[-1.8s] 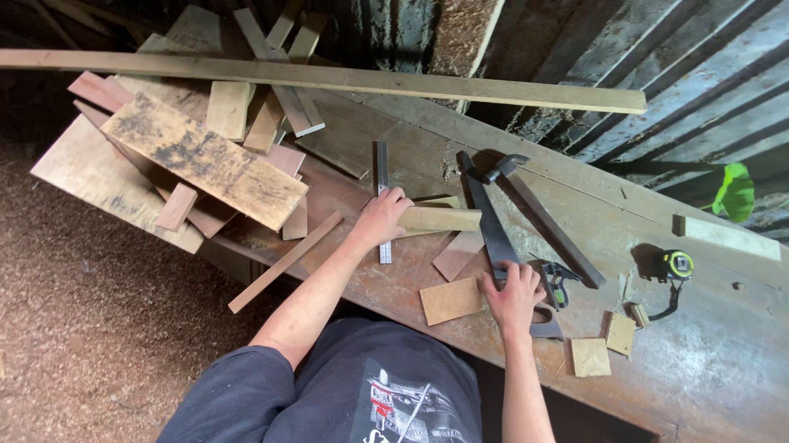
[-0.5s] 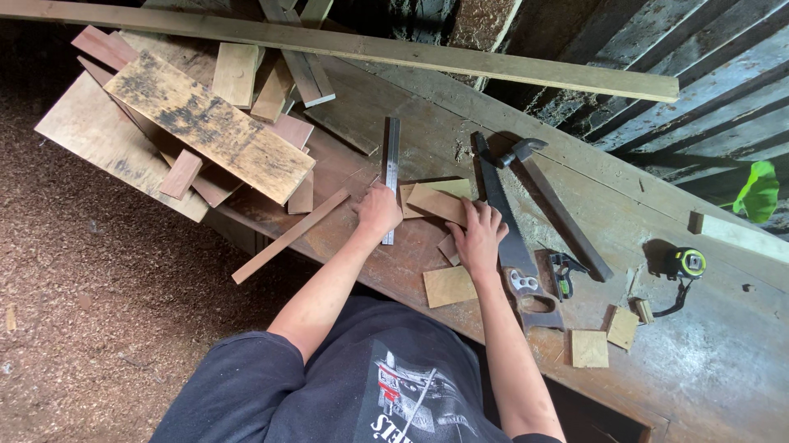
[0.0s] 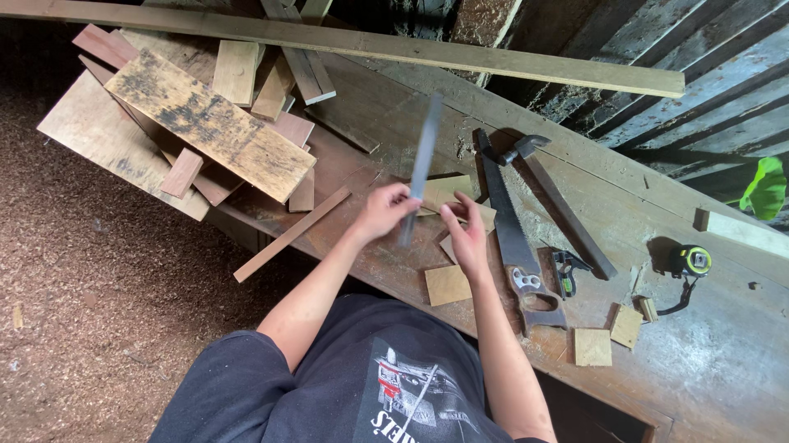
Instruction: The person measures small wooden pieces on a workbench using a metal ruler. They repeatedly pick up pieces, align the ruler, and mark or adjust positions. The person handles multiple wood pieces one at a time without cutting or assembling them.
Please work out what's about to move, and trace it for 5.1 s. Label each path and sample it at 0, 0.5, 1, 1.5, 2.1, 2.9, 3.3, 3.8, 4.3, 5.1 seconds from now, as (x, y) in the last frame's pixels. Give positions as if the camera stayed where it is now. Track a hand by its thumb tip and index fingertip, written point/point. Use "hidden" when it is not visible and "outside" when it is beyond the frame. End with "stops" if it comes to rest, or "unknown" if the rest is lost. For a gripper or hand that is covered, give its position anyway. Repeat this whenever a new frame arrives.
metal ruler: (422, 166) (462, 211) (467, 218) (471, 222) stops
left hand: (417, 204)/(416, 205) (420, 215)/(413, 174) (418, 210)/(417, 175) (410, 212)/(421, 186) stops
right hand: (445, 211)/(457, 192) (466, 217)/(468, 206) (459, 225)/(463, 203) (462, 229)/(463, 207) (460, 230)/(462, 210) stops

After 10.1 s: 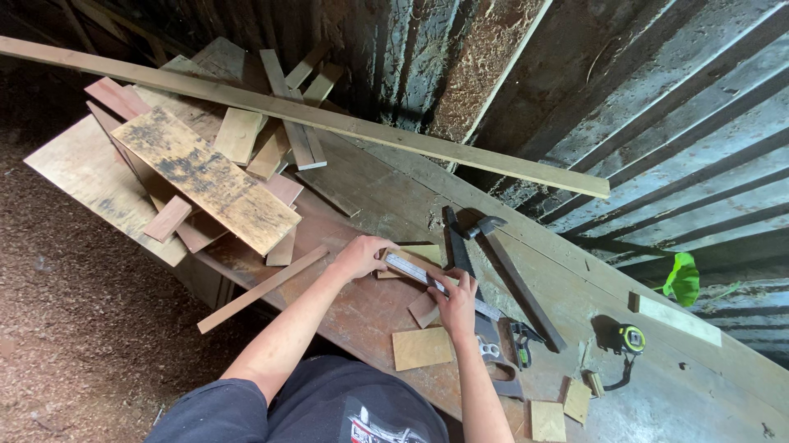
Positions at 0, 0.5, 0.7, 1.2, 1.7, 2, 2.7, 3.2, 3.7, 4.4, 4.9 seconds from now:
left hand: (386, 271)/(397, 248) (383, 273)/(396, 251) (381, 274)/(395, 251) (383, 275)/(396, 252) (382, 271)/(391, 246) (380, 270)/(391, 245) (384, 266)/(395, 244) (386, 261)/(390, 251) (385, 258)/(389, 246) (379, 255)/(382, 242) (385, 261)/(398, 235)
right hand: (431, 291)/(432, 273) (431, 294)/(434, 278) (430, 296)/(431, 279) (438, 300)/(432, 279) (445, 299)/(446, 281) (441, 300)/(442, 282) (441, 287)/(441, 270) (438, 295)/(438, 272) (478, 346)/(505, 344) (468, 310)/(476, 308) (465, 318)/(470, 316)

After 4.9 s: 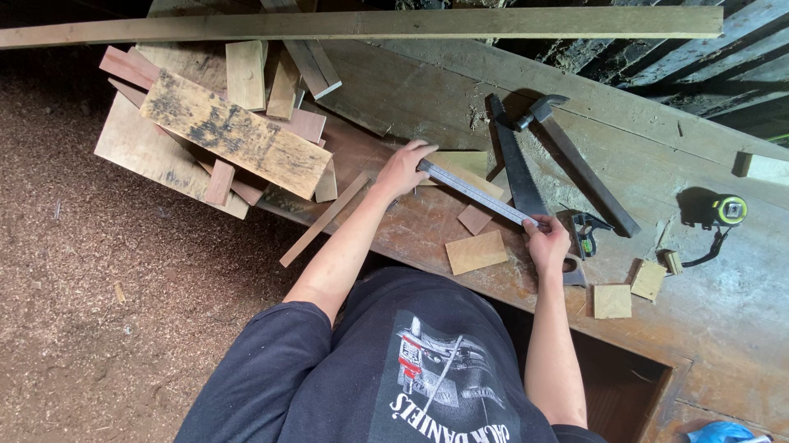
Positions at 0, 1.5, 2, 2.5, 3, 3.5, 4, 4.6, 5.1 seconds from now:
left hand: (428, 177)/(436, 145) (427, 163)/(423, 155) (428, 164)/(424, 156) (426, 181)/(428, 156) (422, 177)/(424, 165) (422, 169)/(419, 160) (422, 169)/(418, 166) stops
right hand: (527, 221)/(533, 218) (522, 212)/(541, 212) (505, 208)/(531, 187) (495, 205)/(494, 186) (491, 210)/(489, 192) (491, 208)/(489, 193) (497, 211)/(485, 194) (490, 208)/(497, 187) (489, 210)/(496, 181)

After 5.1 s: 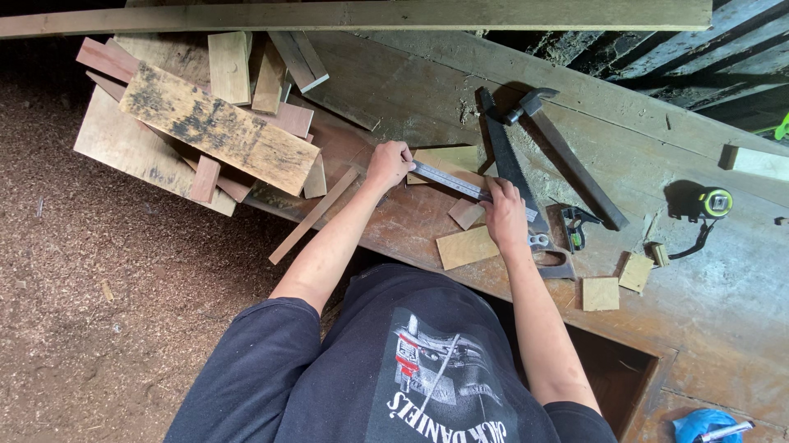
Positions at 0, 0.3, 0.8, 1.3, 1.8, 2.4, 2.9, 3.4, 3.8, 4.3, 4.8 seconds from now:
short tan wooden slat: (451, 174) (451, 174) (452, 173) (447, 185) (447, 190) stops
left hand: (413, 164)/(408, 161) (414, 164)/(408, 161) (414, 165)/(419, 144) (410, 190)/(416, 164) (412, 178)/(413, 168) (413, 175)/(412, 167) (412, 175)/(408, 171) stops
right hand: (483, 205)/(489, 176) (484, 205)/(488, 177) (484, 206)/(488, 178) (485, 212)/(488, 182) (496, 212)/(491, 185) (500, 204)/(497, 184) (497, 202)/(497, 186) (481, 218)/(491, 184) (495, 210)/(489, 184) (502, 206)/(493, 190) (498, 208)/(515, 189)

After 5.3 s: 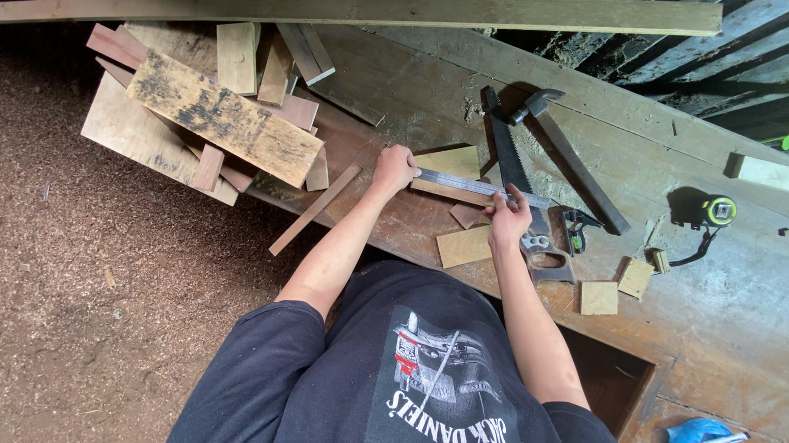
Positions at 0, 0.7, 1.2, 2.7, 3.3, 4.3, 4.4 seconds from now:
metal ruler: (482, 188) (478, 191) (480, 191) (473, 187) (471, 190) (483, 207) (483, 208)
short tan wooden slat: (454, 192) (452, 193) (454, 193) (448, 189) (447, 189) (427, 171) (434, 166)
left hand: (418, 172)/(413, 169) (418, 171)/(413, 168) (419, 171)/(415, 169) (417, 169)/(409, 165) (414, 192)/(419, 154) (420, 198)/(403, 154) (432, 194)/(417, 147)
right hand: (497, 193)/(507, 186) (497, 197)/(503, 196) (499, 196)/(504, 195) (486, 204)/(472, 182) (497, 211)/(474, 183) (486, 225)/(491, 203) (483, 226)/(491, 204)

